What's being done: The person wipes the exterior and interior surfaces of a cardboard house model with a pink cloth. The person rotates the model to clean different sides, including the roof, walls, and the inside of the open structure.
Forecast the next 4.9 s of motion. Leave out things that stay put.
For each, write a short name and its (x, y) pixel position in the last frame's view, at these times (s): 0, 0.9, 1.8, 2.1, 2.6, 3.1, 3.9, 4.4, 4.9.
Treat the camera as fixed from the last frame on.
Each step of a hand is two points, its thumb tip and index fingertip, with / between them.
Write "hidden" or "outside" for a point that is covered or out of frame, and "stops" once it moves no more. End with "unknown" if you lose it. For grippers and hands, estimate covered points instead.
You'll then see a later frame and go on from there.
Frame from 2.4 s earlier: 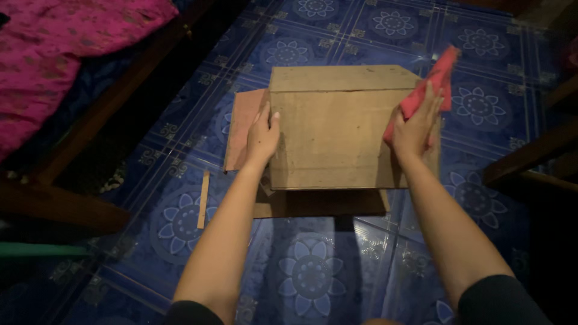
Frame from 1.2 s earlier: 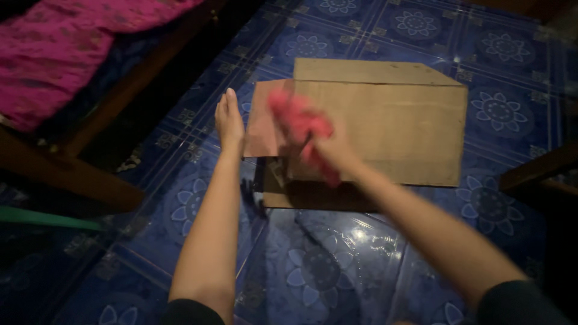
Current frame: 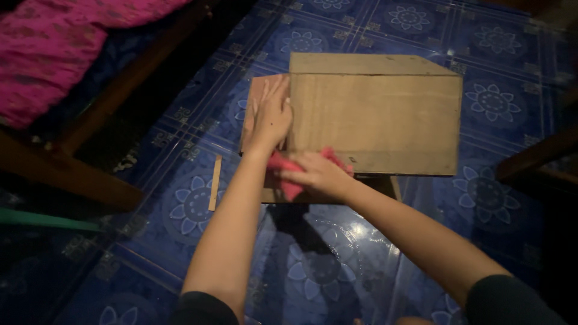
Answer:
pink cloth: (298, 172) (477, 165) (448, 128) (468, 103) (339, 93) (491, 98) (315, 80) (285, 182) (331, 68)
left hand: (287, 101)/(287, 78) (321, 142)/(314, 106) (324, 168)/(312, 100) (322, 168)/(311, 101) (323, 170)/(312, 104) (324, 167)/(301, 105) (265, 97)/(282, 106) (247, 90)/(233, 94) (313, 124)/(293, 105)
right hand: (296, 191)/(279, 176) (468, 181)/(470, 157) (430, 153)/(431, 125) (435, 116)/(453, 89) (343, 125)/(347, 91) (501, 97)/(512, 76) (306, 114)/(303, 86) (298, 192)/(280, 179) (317, 84)/(317, 53)

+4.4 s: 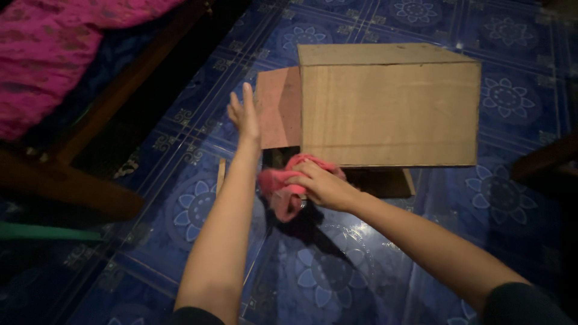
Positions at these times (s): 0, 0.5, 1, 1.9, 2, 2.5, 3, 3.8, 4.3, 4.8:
pink cloth: (289, 184) (333, 64) (421, 64) (394, 89) (440, 85) (321, 131) (400, 121) (304, 126) (322, 115) (484, 94)
left hand: (246, 90)/(232, 94) (315, 122)/(294, 104) (312, 126)/(298, 103) (298, 118)/(297, 123) (296, 118)/(297, 122) (282, 109)/(298, 118) (303, 122)/(301, 128) (261, 109)/(297, 117) (303, 111)/(306, 128) (315, 116)/(300, 120)
right hand: (302, 194)/(283, 181) (319, 81)/(318, 48) (429, 78)/(428, 51) (390, 119)/(384, 102) (429, 115)/(431, 89) (311, 150)/(311, 123) (407, 146)/(402, 119) (312, 147)/(297, 131) (324, 129)/(313, 109) (483, 112)/(490, 84)

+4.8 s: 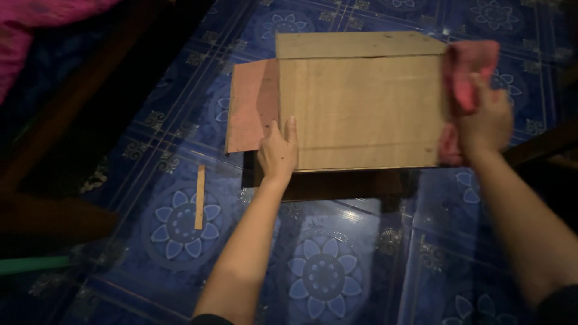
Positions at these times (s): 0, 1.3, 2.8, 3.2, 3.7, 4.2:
cardboard house model: (357, 113) (352, 110) (351, 111) (344, 114) (341, 110) (341, 110)
pink cloth: (467, 88) (450, 92) (332, 190) (403, 220) (373, 105) (377, 128)
left hand: (293, 120)/(277, 123) (281, 117)/(263, 114) (271, 105)/(246, 103) (332, 115)/(298, 91) (324, 118)/(308, 101) (323, 122)/(304, 102)
right hand: (467, 107)/(473, 78) (452, 82)/(464, 77) (340, 180)/(339, 177) (407, 212)/(397, 200) (368, 102)/(396, 84) (386, 142)/(376, 105)

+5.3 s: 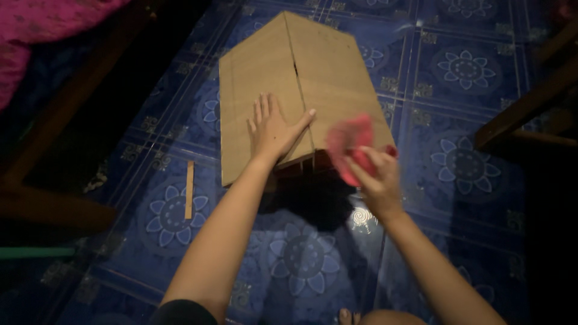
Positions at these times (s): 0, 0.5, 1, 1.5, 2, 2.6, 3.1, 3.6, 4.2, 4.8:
pink cloth: (354, 149) (315, 145) (426, 148) (320, 95) (414, 105) (341, 78) (326, 51) (347, 49) (296, 44) (366, 41)
left hand: (311, 117)/(268, 94) (303, 120)/(269, 92) (310, 114)/(266, 91) (306, 116)/(278, 86) (302, 104)/(281, 85) (279, 89)/(261, 75) (275, 75)/(256, 63) stops
right hand: (362, 176)/(350, 158) (327, 170)/(314, 151) (424, 134)/(440, 118) (318, 108)/(312, 95) (416, 88)/(413, 81) (341, 81)/(336, 69) (337, 52)/(326, 37) (348, 51)/(344, 38) (302, 52)/(292, 33) (373, 44)/(376, 21)

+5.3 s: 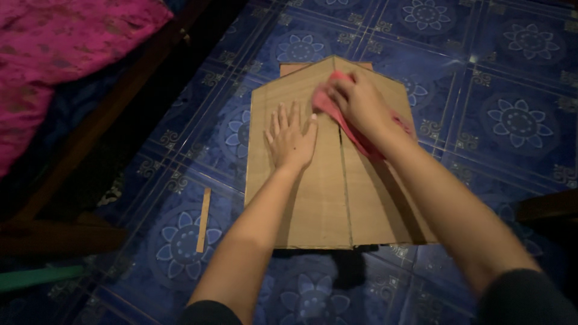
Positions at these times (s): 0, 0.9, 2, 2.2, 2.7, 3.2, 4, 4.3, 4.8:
pink cloth: (341, 110) (340, 90) (356, 129) (392, 132) (445, 109) (354, 125) (489, 85) (369, 117) (343, 144)
right hand: (331, 94)/(333, 87) (331, 65)/(332, 57) (334, 88)/(340, 77) (385, 85)/(385, 81) (463, 57)/(461, 57) (348, 117)/(345, 97) (521, 67)/(533, 56) (373, 121)/(383, 104) (352, 154)/(348, 136)

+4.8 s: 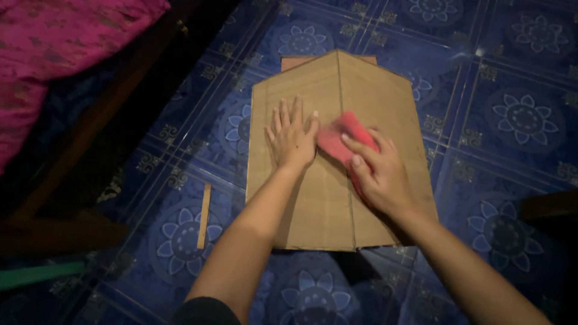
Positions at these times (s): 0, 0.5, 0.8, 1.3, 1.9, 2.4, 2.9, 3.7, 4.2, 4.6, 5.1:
pink cloth: (346, 143) (370, 71) (443, 103) (407, 122) (340, 161) (257, 270) (315, 168) (452, 224) (432, 227) (429, 235) (294, 205)
left hand: (318, 117)/(298, 95) (317, 117)/(299, 95) (317, 119)/(298, 97) (314, 126)/(296, 103) (216, 191)/(211, 176) (210, 198)/(193, 178) (198, 189)/(147, 168) (299, 230)/(278, 197) (268, 250)/(258, 208) (298, 262)/(255, 206) (196, 222)/(169, 211)
right hand: (355, 153)/(352, 134) (375, 76)/(375, 68) (446, 84)/(447, 85) (406, 125)/(410, 112) (350, 179)/(350, 169) (230, 264)/(223, 254) (299, 183)/(302, 176) (448, 224)/(451, 206) (422, 249)/(432, 226) (408, 263)/(411, 207) (276, 217)/(276, 209)

